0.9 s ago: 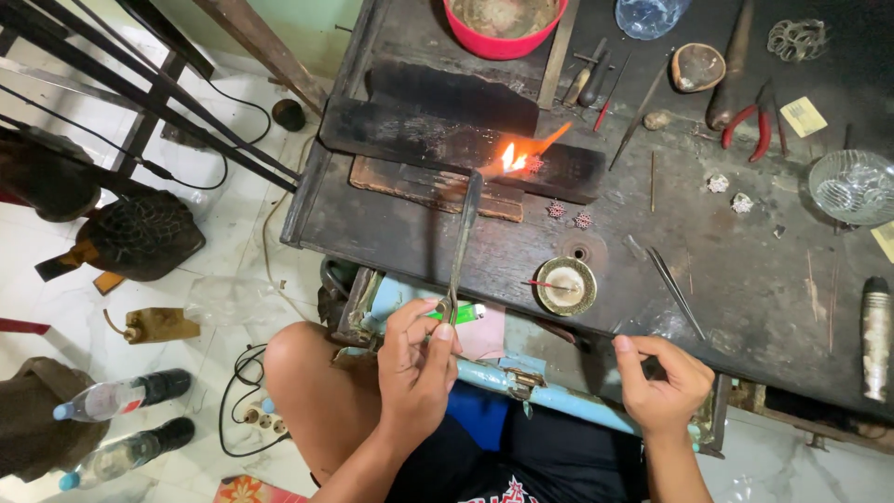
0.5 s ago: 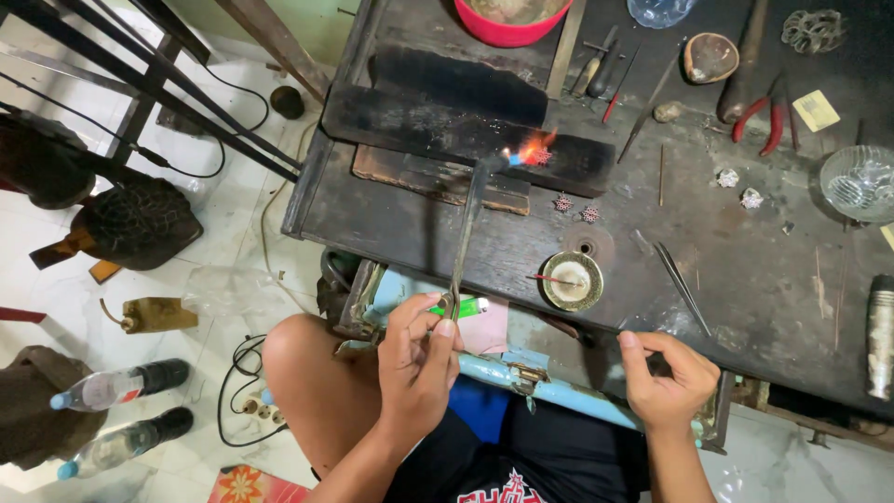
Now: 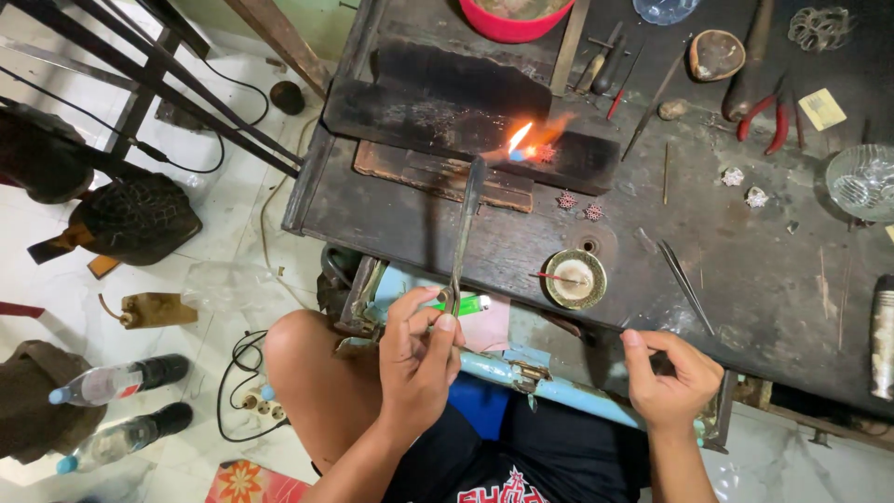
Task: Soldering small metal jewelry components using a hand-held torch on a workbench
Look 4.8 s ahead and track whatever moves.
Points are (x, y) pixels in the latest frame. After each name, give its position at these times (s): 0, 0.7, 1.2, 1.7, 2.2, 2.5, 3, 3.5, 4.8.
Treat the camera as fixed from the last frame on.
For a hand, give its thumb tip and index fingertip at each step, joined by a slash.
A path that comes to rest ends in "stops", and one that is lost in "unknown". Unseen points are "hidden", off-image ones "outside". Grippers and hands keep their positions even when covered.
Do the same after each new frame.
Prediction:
hand-held metal gas torch: (460, 254) (458, 254) (458, 251) (459, 250) (456, 249) (458, 249) (455, 250) (442, 250) (438, 244)
left hand: (446, 322)/(437, 295) (446, 322)/(435, 294) (445, 321)/(434, 291) (444, 321)/(435, 291) (442, 320)/(431, 295) (443, 321)/(434, 291) (439, 320)/(430, 297) (428, 318)/(421, 290) (427, 307)/(416, 277)

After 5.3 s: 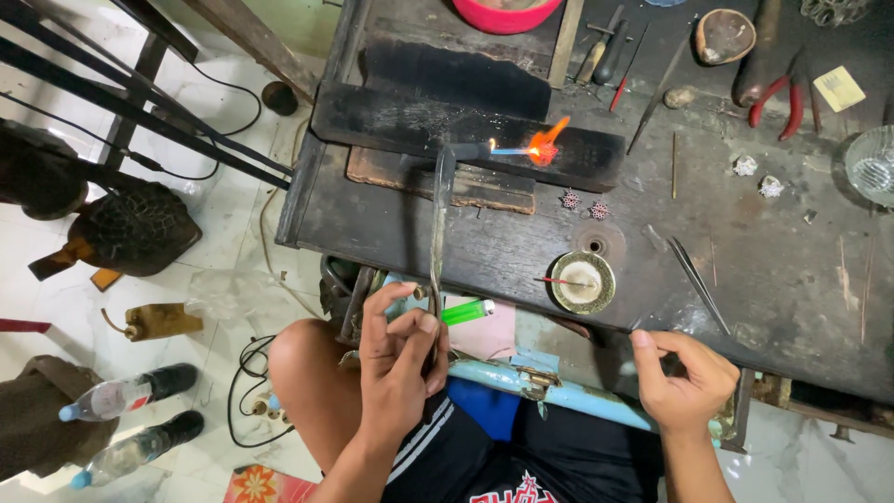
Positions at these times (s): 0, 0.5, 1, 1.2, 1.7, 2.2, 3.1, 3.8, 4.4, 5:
hand-held metal gas torch: (437, 256) (438, 257) (433, 257) (402, 263) (420, 254) (425, 252) (451, 248) (453, 255) (146, 286) (156, 29)
left hand: (429, 323)/(413, 294) (430, 323)/(419, 295) (426, 328)/(407, 299) (397, 330)/(382, 302) (415, 327)/(395, 293) (418, 318)/(405, 290) (441, 309)/(430, 278) (447, 311)/(434, 279) (229, 343)/(161, 348) (169, 158)/(172, 127)

